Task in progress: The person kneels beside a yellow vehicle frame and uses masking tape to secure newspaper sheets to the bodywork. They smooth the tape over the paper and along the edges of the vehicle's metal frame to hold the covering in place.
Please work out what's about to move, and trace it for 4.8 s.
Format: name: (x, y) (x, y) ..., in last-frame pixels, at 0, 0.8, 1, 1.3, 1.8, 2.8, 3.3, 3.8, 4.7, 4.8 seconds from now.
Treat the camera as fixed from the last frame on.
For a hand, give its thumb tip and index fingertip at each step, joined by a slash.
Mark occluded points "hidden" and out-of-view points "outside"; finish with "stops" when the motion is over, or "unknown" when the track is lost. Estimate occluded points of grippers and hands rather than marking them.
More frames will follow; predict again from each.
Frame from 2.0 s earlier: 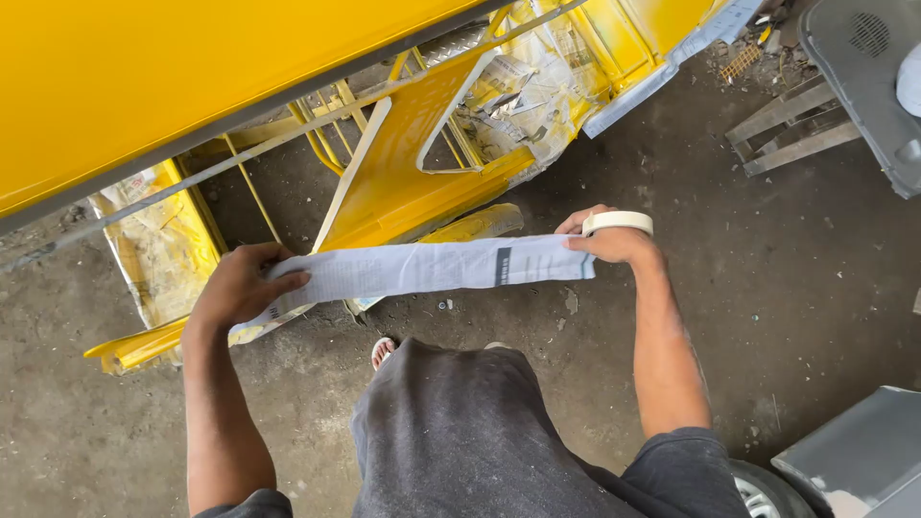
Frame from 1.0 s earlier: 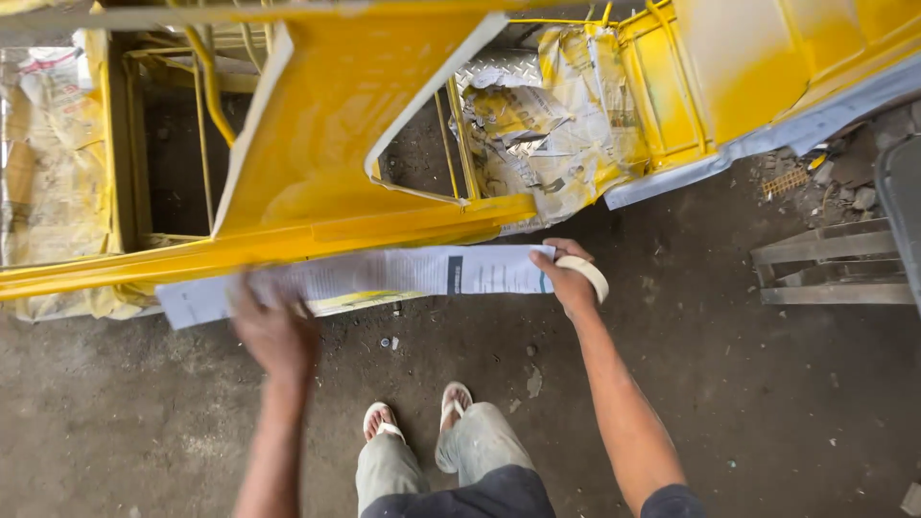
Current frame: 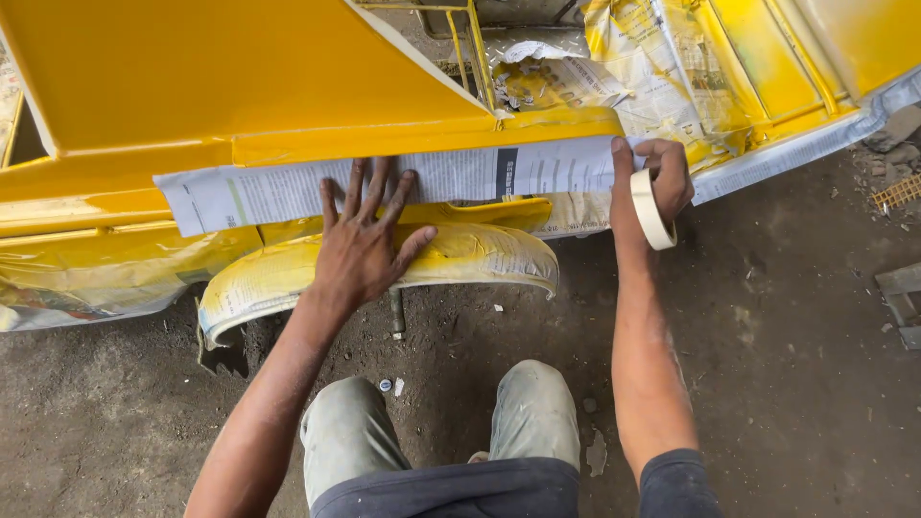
long printed paper strip: (403, 180) (439, 174) (438, 175) (446, 175) (445, 176) (432, 175) (438, 174) (443, 169) (475, 176) (479, 176)
roll of masking tape: (652, 209) (541, 250) (535, 247) (540, 247) (630, 264) (421, 192) (533, 175) (444, 173) (448, 183) (450, 182)
left hand: (433, 235)/(410, 173) (376, 237)/(347, 175) (380, 239)/(354, 180) (382, 240)/(358, 182) (385, 234)/(384, 203) (409, 223)/(408, 215) (358, 221)/(341, 208) (328, 193)/(310, 172) (319, 155)/(305, 155) (324, 158)/(307, 155)
right hand: (619, 144)/(644, 152) (478, 215)/(497, 160) (481, 212)/(496, 160) (485, 227)/(485, 169) (632, 258)/(631, 255) (448, 208)/(447, 225) (482, 201)/(480, 200) (381, 176)/(374, 154) (388, 183)/(383, 160) (392, 182)/(387, 161)

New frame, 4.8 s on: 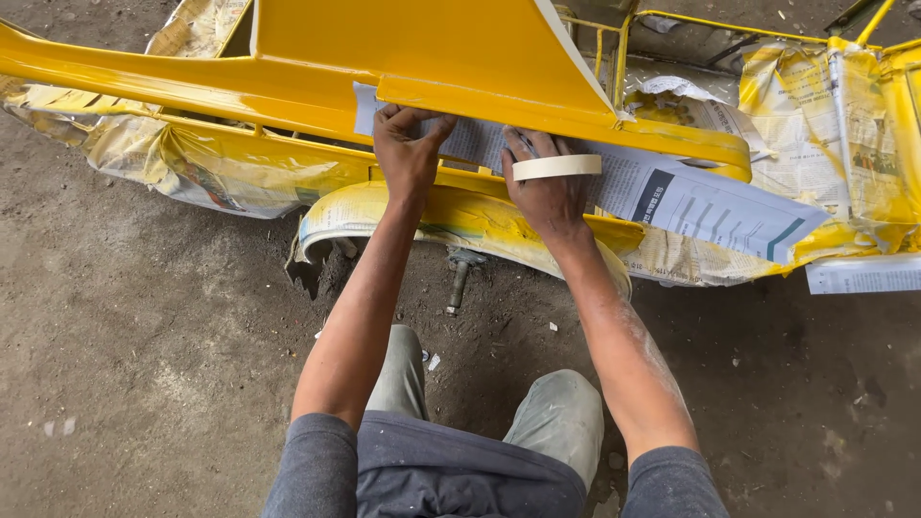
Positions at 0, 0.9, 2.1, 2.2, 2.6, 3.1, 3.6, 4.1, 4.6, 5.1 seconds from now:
long printed paper strip: (587, 167) (590, 175) (543, 160) stops
roll of masking tape: (557, 167) (557, 172) (608, 285) (608, 287) (603, 288) (608, 286) (580, 274) (588, 271) (600, 248) (684, 262)
left hand: (454, 117)/(441, 112) (400, 116)/(387, 126) (582, 313)/(594, 283) (574, 316)/(581, 303) (557, 309)/(589, 275) (574, 302)/(589, 284) (573, 291)/(584, 255) (558, 274)/(562, 259) (575, 261)/(581, 221) (526, 210)/(528, 213)
right hand: (505, 154)/(507, 132) (504, 159)/(505, 136) (568, 310)/(587, 282) (569, 313)/(585, 283) (555, 311)/(581, 281) (562, 315)/(578, 284) (549, 305)/(560, 287) (580, 287)/(584, 291) (627, 263)/(611, 286) (716, 278)/(685, 286)

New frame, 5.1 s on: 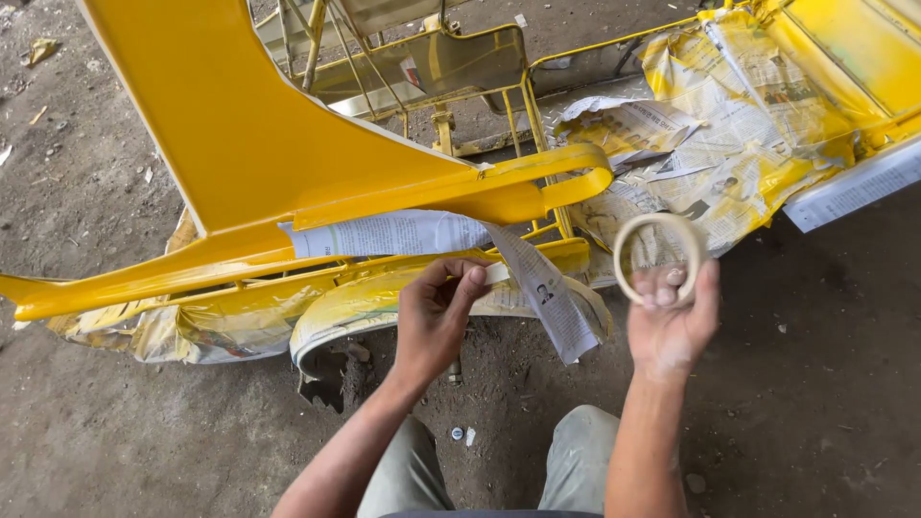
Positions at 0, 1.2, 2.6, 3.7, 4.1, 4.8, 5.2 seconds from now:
long printed paper strip: (472, 232) (489, 207) (484, 212) (479, 208) (469, 207) stops
roll of masking tape: (659, 260) (580, 173) (563, 198) (577, 257) (541, 281) (515, 287) (512, 284)
left hand: (478, 274)/(485, 275) (490, 249)/(487, 195) (491, 259)/(490, 205) (500, 243)/(488, 203) (530, 324)/(529, 277) (502, 323)/(490, 291) (480, 311)/(485, 282)
right hand: (697, 264)/(671, 282) (529, 193)/(556, 168) (505, 185)/(517, 186) (533, 253)/(546, 258) (515, 316)/(520, 306) (491, 317)/(490, 305) (487, 314)/(499, 304)

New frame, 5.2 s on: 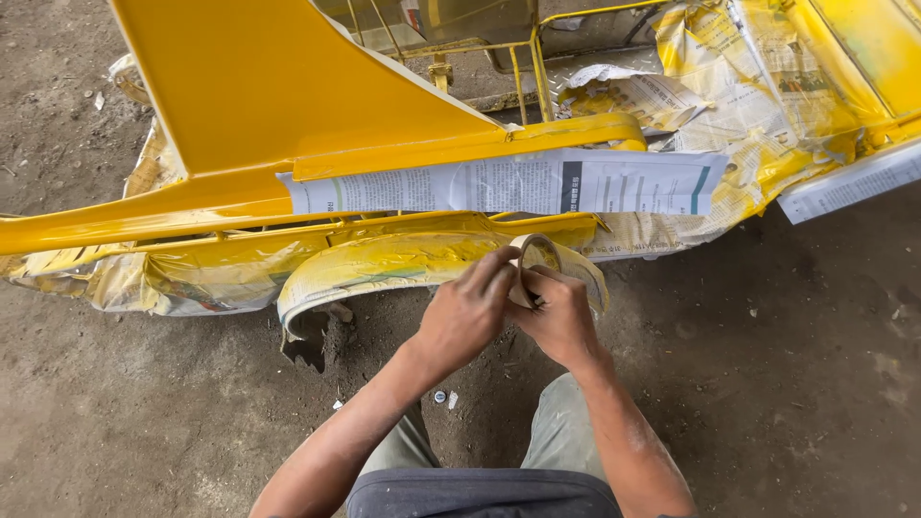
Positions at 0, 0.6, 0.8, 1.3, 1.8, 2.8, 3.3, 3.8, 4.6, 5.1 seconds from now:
roll of masking tape: (534, 269) (528, 283) (560, 263) (541, 232) (520, 246) (546, 171) (536, 175) (528, 170) (546, 160) (530, 177)
left hand: (499, 295)/(507, 266) (486, 274)/(482, 265) (485, 297)/(482, 287) (469, 240)/(466, 235) (459, 233)/(464, 228) (442, 199)/(451, 164) (451, 184)/(452, 163) (443, 189)/(451, 166) (427, 196)/(439, 166) (444, 182)/(439, 155)
right hand: (505, 299)/(518, 289) (520, 315)/(538, 316) (544, 282)/(560, 297) (480, 247)/(482, 234) (492, 239)/(481, 217) (489, 187)/(492, 179) (476, 182)/(482, 167) (478, 168)/(477, 155) (481, 162)/(501, 167) (472, 180)/(495, 170)

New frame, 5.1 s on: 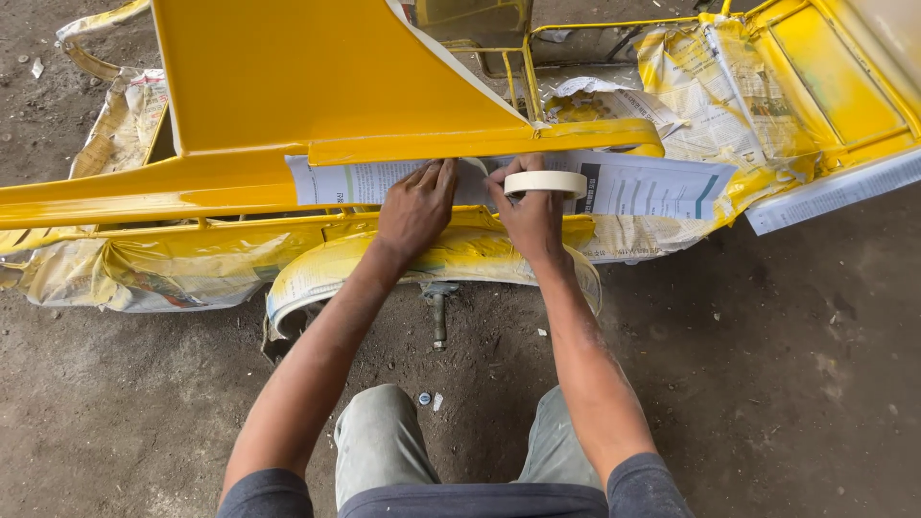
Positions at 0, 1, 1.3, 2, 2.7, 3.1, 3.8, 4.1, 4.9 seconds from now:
roll of masking tape: (545, 183) (559, 194) (563, 193) (574, 189) (571, 188) (589, 198) (525, 256) (519, 266) (501, 270)
left hand: (453, 182)/(449, 153) (470, 180)/(453, 178) (478, 172)/(473, 177) (476, 170)/(466, 167) (496, 205)/(501, 164) (467, 215)/(462, 183) (524, 302)/(509, 274) (525, 308)/(510, 245) (472, 278)/(470, 265)
right hand: (488, 182)/(513, 173) (498, 183)/(519, 181) (499, 188)/(518, 184) (515, 168)/(534, 171) (516, 168)/(533, 173) (531, 190)/(552, 186) (509, 299)/(510, 264) (495, 310)/(496, 280) (474, 317)/(471, 282)

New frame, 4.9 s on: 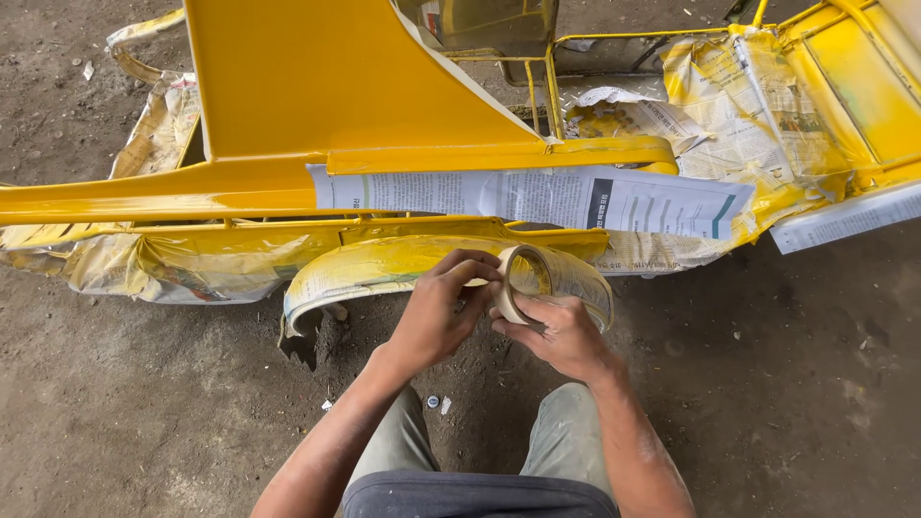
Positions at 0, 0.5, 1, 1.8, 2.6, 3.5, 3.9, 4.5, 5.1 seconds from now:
long printed paper strip: (532, 194) (532, 194) (532, 194) (532, 194) (538, 188) (544, 195) (528, 188) (523, 189) (511, 193)
roll of masking tape: (525, 283) (525, 276) (526, 281) (667, 219) (571, 188) (691, 260) (711, 239) (709, 217) (715, 204)
left hand: (496, 291)/(495, 278) (500, 288)/(495, 262) (490, 289)/(490, 265) (464, 235)/(470, 238) (492, 167)/(476, 173) (542, 229)/(529, 172) (603, 234)/(609, 178) (626, 237)/(616, 163) (641, 256)/(634, 180)
right hand: (496, 329)/(495, 294) (506, 323)/(500, 291) (502, 329)/(499, 295) (706, 221)/(680, 224) (509, 164)/(522, 164) (644, 218)/(679, 221) (663, 209)/(684, 202) (664, 192)/(674, 191) (656, 188)/(665, 189)

